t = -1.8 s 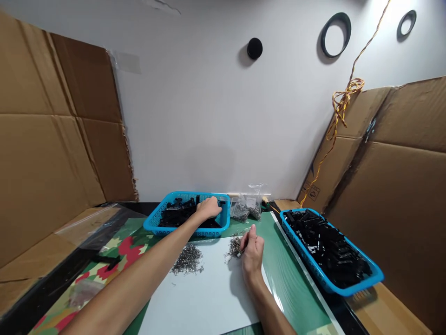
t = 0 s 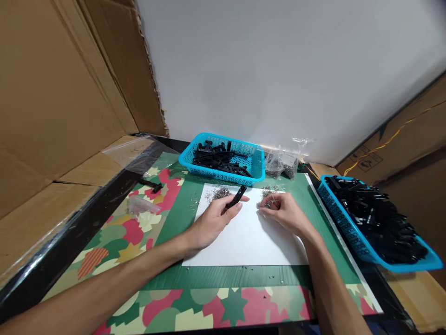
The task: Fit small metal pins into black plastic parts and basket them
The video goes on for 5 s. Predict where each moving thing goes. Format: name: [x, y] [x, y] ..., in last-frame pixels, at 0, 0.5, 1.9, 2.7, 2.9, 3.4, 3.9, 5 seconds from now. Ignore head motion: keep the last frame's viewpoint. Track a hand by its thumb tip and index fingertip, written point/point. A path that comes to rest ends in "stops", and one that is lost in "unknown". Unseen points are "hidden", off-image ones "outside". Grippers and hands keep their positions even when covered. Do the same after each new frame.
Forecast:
black plastic part: [236, 199] hidden [237, 196] [229, 188] [225, 186] [226, 187] [227, 188] [231, 194]
right hand: [259, 210]/[261, 209] [259, 213]/[259, 217] [246, 206]/[246, 209] [243, 212]/[245, 216] [239, 226]/[240, 230] [239, 230]/[236, 233] [233, 245]/[232, 246] [245, 214]/[248, 213]

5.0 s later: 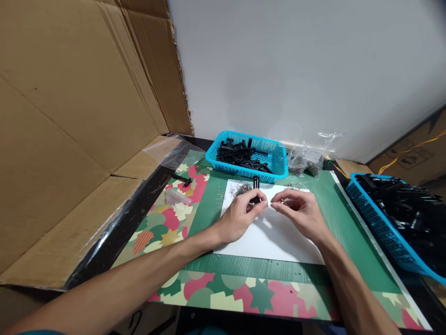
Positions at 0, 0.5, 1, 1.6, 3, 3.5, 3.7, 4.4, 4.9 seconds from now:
black plastic part: [256, 186] [255, 185] [259, 191] [264, 198] [268, 214] [268, 214] [268, 214] [268, 214] [272, 219]
thin metal punch tool: hidden hidden hidden [301, 192] hidden hidden hidden [291, 205] hidden
right hand: [270, 206]/[272, 205] [271, 201]/[273, 205] [285, 189]/[287, 195] [284, 191]/[285, 195] [276, 210]/[278, 216] [276, 209]/[277, 215] [276, 209]/[278, 218] [307, 182]/[281, 197] [290, 183]/[287, 214]

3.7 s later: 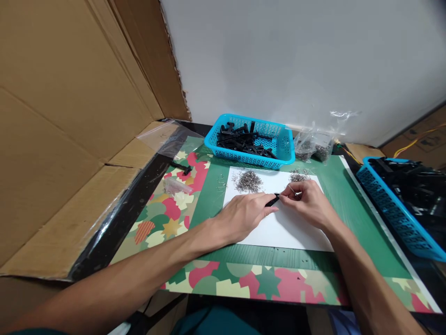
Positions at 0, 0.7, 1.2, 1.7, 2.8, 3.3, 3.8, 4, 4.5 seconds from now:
black plastic part: [272, 201] [272, 202] [276, 207] [277, 209] [291, 238] [283, 193] [264, 176] [265, 175] [273, 184]
left hand: [276, 209]/[277, 199] [277, 208]/[279, 200] [281, 214]/[284, 205] [278, 214]/[280, 208] [286, 256]/[283, 253] [281, 214]/[290, 210] [272, 189]/[273, 190] [272, 190]/[272, 192] [273, 195]/[280, 191]
right hand: [280, 196]/[282, 205] [318, 167]/[287, 184] [297, 168]/[292, 201] [298, 169]/[294, 202] [269, 197]/[268, 197] [278, 185]/[280, 189] [273, 188]/[275, 191] [275, 187]/[276, 191] [284, 185]/[285, 190]

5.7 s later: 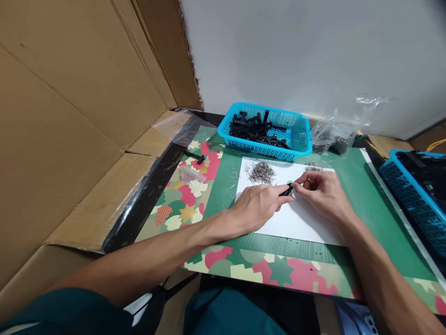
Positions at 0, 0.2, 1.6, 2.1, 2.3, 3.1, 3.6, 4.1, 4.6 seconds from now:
black plastic part: [286, 191] [286, 191] [284, 181] [284, 177] [286, 173] [287, 180] [282, 171] [283, 183] [285, 193]
left hand: [289, 199]/[290, 192] [289, 199]/[289, 190] [286, 195]/[293, 194] [285, 193]/[291, 194] [291, 187]/[295, 193] [296, 188]/[288, 198] [289, 186]/[285, 192] [286, 192]/[285, 171] [288, 203]/[292, 194]
right hand: [295, 184]/[296, 190] [295, 186]/[295, 191] [292, 183]/[294, 185] [294, 181]/[298, 185] [296, 189]/[300, 190] [293, 190]/[293, 192] [290, 185]/[287, 192] [298, 175]/[300, 181] [293, 187]/[295, 196]

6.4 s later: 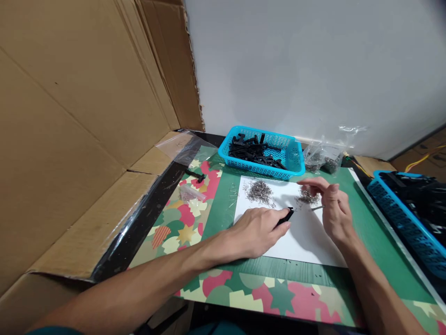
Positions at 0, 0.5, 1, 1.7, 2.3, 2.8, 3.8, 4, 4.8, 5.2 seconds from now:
black plastic part: [285, 217] [290, 221] [291, 219] [292, 217] [268, 172] [271, 176] [276, 175] [275, 177] [281, 184] [282, 183]
left hand: [291, 224]/[292, 214] [294, 227]/[299, 218] [287, 229]/[297, 216] [288, 227]/[298, 217] [272, 185]/[277, 190] [275, 189]/[279, 193] [278, 187]/[280, 191] [279, 191]/[283, 194] [289, 200]/[289, 200] [289, 196]/[286, 200]
right hand: [335, 184]/[299, 188] [317, 181]/[308, 215] [311, 180]/[308, 215] [307, 179]/[308, 213] [298, 176]/[284, 190] [279, 197]/[276, 200] [284, 200]/[283, 202] [286, 197]/[284, 200] [288, 193]/[288, 199] [289, 194]/[286, 194]

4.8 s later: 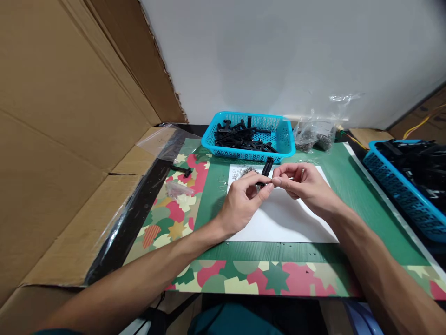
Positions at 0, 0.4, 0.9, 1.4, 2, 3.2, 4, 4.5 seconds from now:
black plastic part: [266, 170] [266, 169] [258, 166] [260, 169] [261, 169] [265, 179] stops
left hand: [276, 186]/[277, 186] [274, 182]/[273, 187] [266, 178]/[267, 184] [266, 180]/[268, 187] [273, 185]/[259, 157] [271, 195]/[273, 179] [285, 201]/[277, 180] [284, 199]/[275, 175]
right hand: [272, 180]/[275, 185] [274, 180]/[272, 180] [271, 183]/[268, 183] [272, 184]/[268, 186] [274, 180]/[273, 181] [271, 187]/[266, 191] [273, 189]/[272, 194] [273, 187]/[273, 193]

